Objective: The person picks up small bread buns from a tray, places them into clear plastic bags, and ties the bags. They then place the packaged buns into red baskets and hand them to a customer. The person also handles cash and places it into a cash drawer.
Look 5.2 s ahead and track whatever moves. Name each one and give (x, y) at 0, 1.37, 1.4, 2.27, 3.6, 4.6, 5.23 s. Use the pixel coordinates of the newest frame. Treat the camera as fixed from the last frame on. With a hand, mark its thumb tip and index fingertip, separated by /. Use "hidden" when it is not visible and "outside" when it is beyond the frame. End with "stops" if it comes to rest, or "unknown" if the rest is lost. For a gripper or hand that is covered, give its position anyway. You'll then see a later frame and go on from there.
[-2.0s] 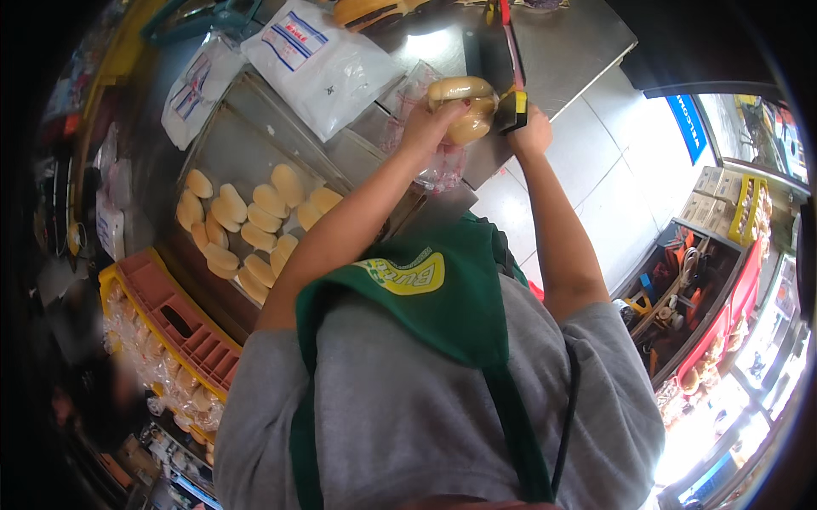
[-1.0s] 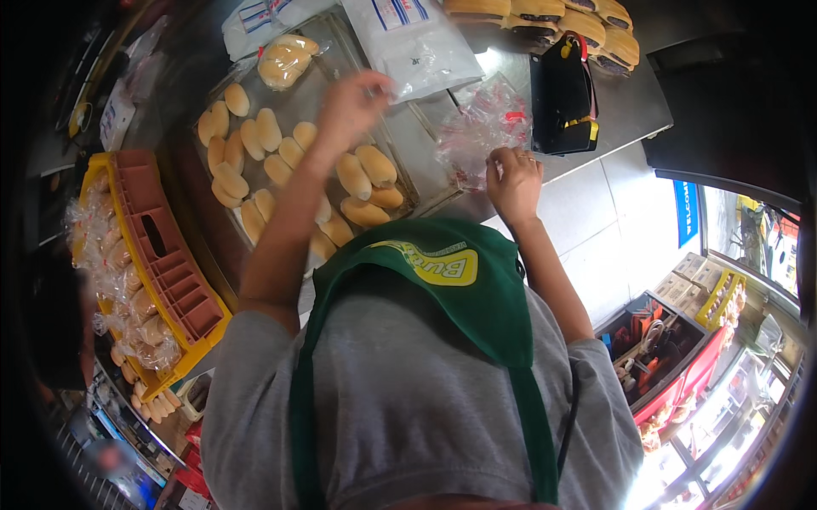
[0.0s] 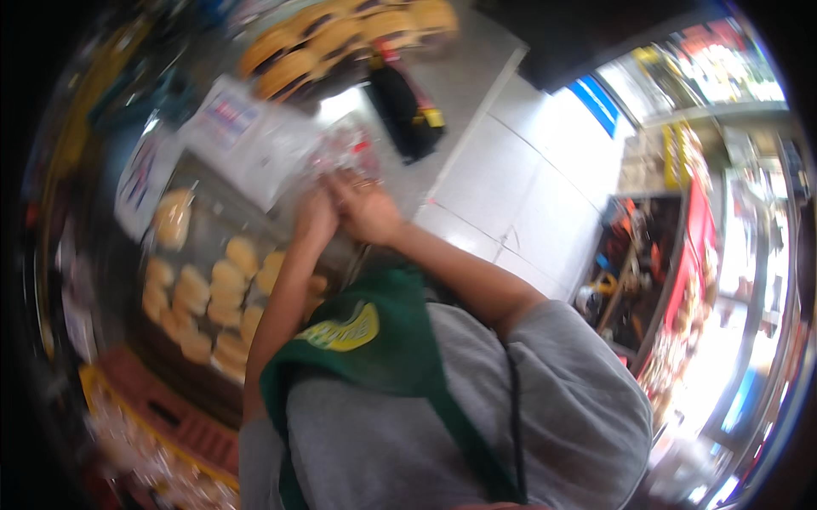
crumpled clear plastic with red print: (347, 150) (314, 152) (306, 151) hidden hidden hidden hidden
left hand: (335, 198)/(335, 187) (295, 182)/(293, 160) (295, 182)/(292, 160) (444, 203)/(445, 196) (663, 294)/(667, 296) (653, 290)/(656, 293) (657, 295)/(660, 296)
right hand: (347, 211)/(333, 175) (472, 320)/(474, 321) (472, 319)/(473, 323) (536, 304)/(535, 303) (659, 409)/(661, 412) (683, 440)/(683, 449) (675, 447)/(678, 454)

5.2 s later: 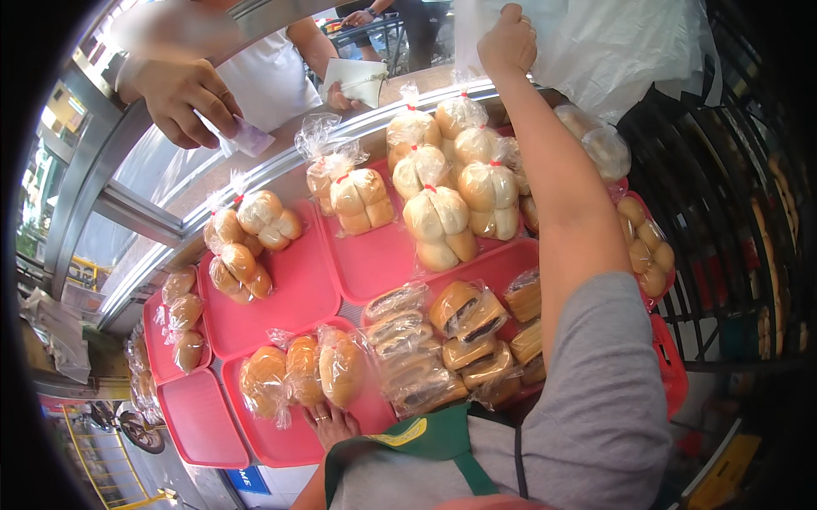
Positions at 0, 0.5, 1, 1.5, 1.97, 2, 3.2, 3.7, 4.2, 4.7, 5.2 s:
translucent white carrier bag: (485, 38) (477, 46) (488, 46) (494, 46) (501, 58) (500, 61) (567, 213) (495, 375) (412, 395) (398, 376) (424, 356)
left hand: (345, 416)/(334, 402) (349, 417)/(336, 404) (347, 414)/(334, 401) (345, 412)/(331, 400) (345, 412)/(329, 397) (345, 413)/(328, 397) (346, 423)/(332, 403) (359, 393)/(355, 370) (241, 390)/(243, 389) (249, 358)/(243, 353) (449, 385)/(432, 363)
right hand: (490, 29)/(503, 10) (495, 37)/(503, 27) (511, 48)/(519, 46) (511, 44)/(520, 39) (526, 38)/(528, 40) (526, 40)/(529, 41) (535, 243)/(536, 233) (380, 425)/(380, 407) (550, 319)/(528, 326) (461, 380)/(441, 363) (468, 382)/(459, 337)

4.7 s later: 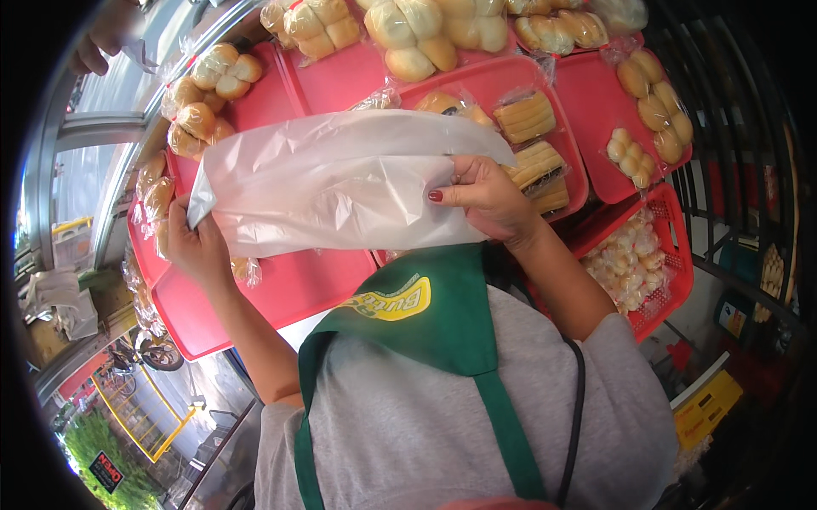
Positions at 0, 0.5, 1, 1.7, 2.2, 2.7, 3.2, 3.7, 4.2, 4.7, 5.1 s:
translucent white carrier bag: (351, 181) (381, 150) (383, 152) (397, 151) (442, 177) (450, 282) (527, 348) (588, 425) (633, 415) (691, 361) (744, 296)
left hand: (199, 200)/(193, 196) (421, 199)/(399, 171) (438, 193)/(428, 197) (459, 192)/(447, 185) (490, 229)/(482, 229) (478, 325)/(471, 325) (508, 335)/(507, 336) (634, 420)/(635, 418) (656, 386)/(662, 389) (707, 351)/(712, 357) (746, 251)/(747, 247)
right hand: (436, 194)/(413, 174) (442, 191)/(433, 140) (451, 189)/(444, 169) (478, 195)/(472, 170) (522, 227)/(504, 212) (496, 344)/(493, 336) (538, 395)/(543, 391) (563, 443)/(565, 440) (630, 434)/(637, 429) (673, 388)/(678, 385) (743, 332)/(744, 329)

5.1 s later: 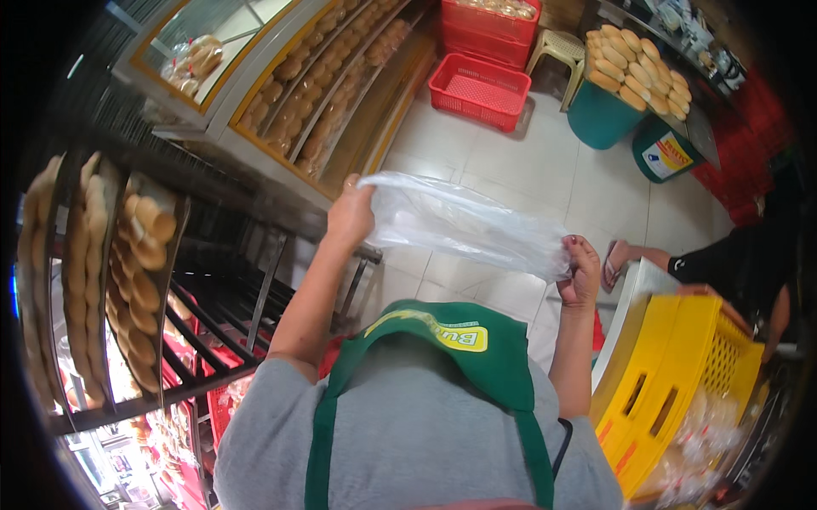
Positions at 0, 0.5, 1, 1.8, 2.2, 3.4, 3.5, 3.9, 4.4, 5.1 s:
translucent white carrier bag: (462, 227) (496, 155) (477, 70) (477, 46) (475, 47) (493, 36) (491, 36) (499, 42) (496, 33) (492, 19)
wrapped pack of pale round buns: hidden hidden hidden (393, 44) (406, 28) (478, 36) (476, 36) (489, 43) (488, 33) hidden
wrapped pack of ridged golden buns: hidden hidden hidden hidden hidden (400, 38) (400, 38) (401, 41) (446, 13) (490, 32)
left hand: (363, 205)/(371, 189) (417, 167)/(428, 169) (420, 96)/(426, 90) (388, 51)/(384, 49) (408, 34)/(405, 35) (455, 56)/(456, 56) (432, 61)/(423, 52) (401, 59)/(397, 51) (424, 20)/(421, 20) (484, 48)/(484, 51)
right hand: (568, 244)/(566, 235) (560, 153)/(566, 139) (519, 45)/(516, 49) (506, 39)/(504, 43) (502, 41)/(499, 46) (524, 20)/(521, 28) (518, 22)/(520, 32) (519, 27)/(526, 36) (504, 28)/(509, 32) (500, 18)/(501, 21)

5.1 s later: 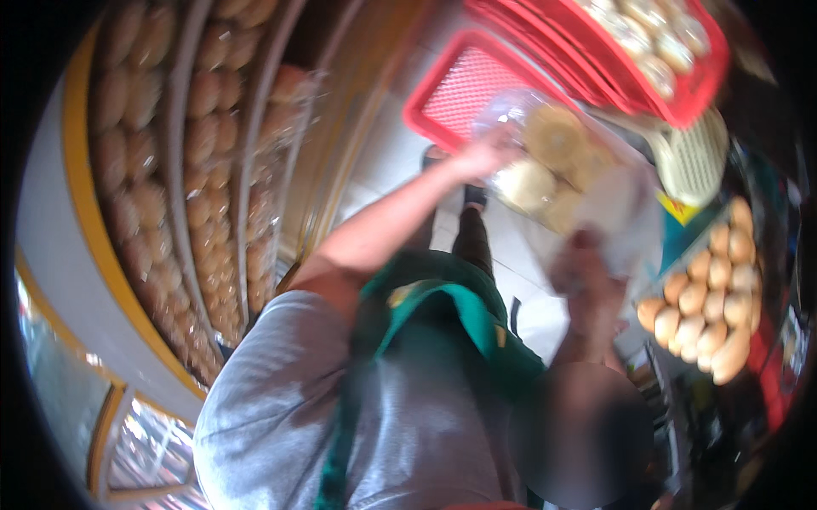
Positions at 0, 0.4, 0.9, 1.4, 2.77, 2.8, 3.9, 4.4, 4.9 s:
translucent white carrier bag: (574, 178) (541, 170) (495, 148) (519, 161) (500, 201) (497, 198) (376, 362) (384, 415) (367, 448)
wrapped pack of ridged golden buns: (551, 163) (538, 161) (464, 131) (505, 150) hidden hidden hidden hidden hidden
wrapped pack of brown round buns: (286, 105) (286, 105) (288, 105) (309, 78) (469, 192) (437, 203) (368, 398) (383, 438) (363, 466)
left hand: (523, 153)/(524, 139) (517, 162)/(512, 148) (277, 131)/(278, 133) (331, 101)/(329, 93) (453, 178)/(428, 144) (439, 175)/(413, 141) (384, 367)/(385, 361) (419, 408)/(420, 403) (397, 450)/(399, 448)
right hand: (578, 238)/(582, 221) (588, 206)/(589, 187) (572, 189)/(563, 159) (590, 188)/(579, 158) (570, 250)/(562, 228) (569, 250)/(562, 230) (367, 373)/(363, 361) (359, 431)/(363, 426) (356, 461)/(361, 458)

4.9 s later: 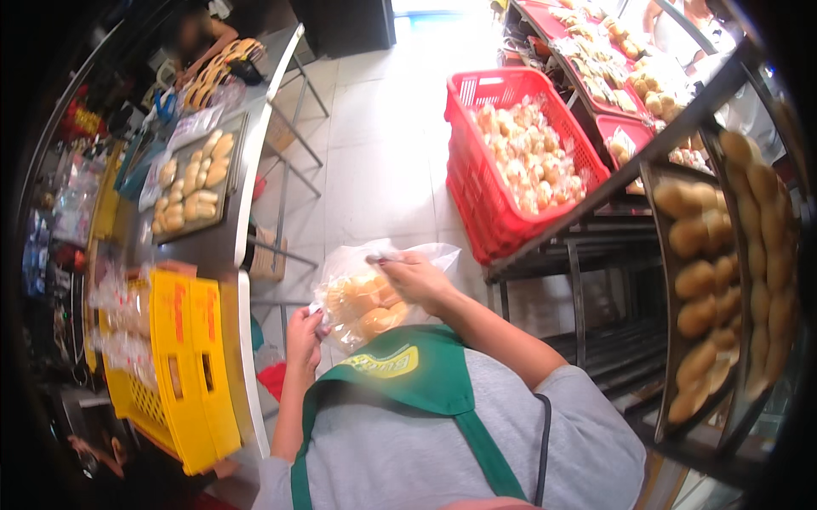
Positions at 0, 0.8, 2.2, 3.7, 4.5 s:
translucent white carrier bag: (377, 291) (374, 37) (563, 58) (563, 53) (545, 49)
wrapped pack of brown round buns: (366, 303) (364, 38) (556, 61) (568, 56) (558, 53)
wrapped pastry with dark filling: hidden hidden (592, 70) (557, 46) (545, 49)
left hand: (318, 310)/(316, 308) (311, 59)/(309, 54) (580, 74)/(596, 77) (607, 81)/(614, 84) (598, 65)/(605, 75)
right hand: (378, 264)/(370, 269) outside (595, 3)/(615, 42) (558, 15)/(571, 35) (527, 23)/(530, 30)

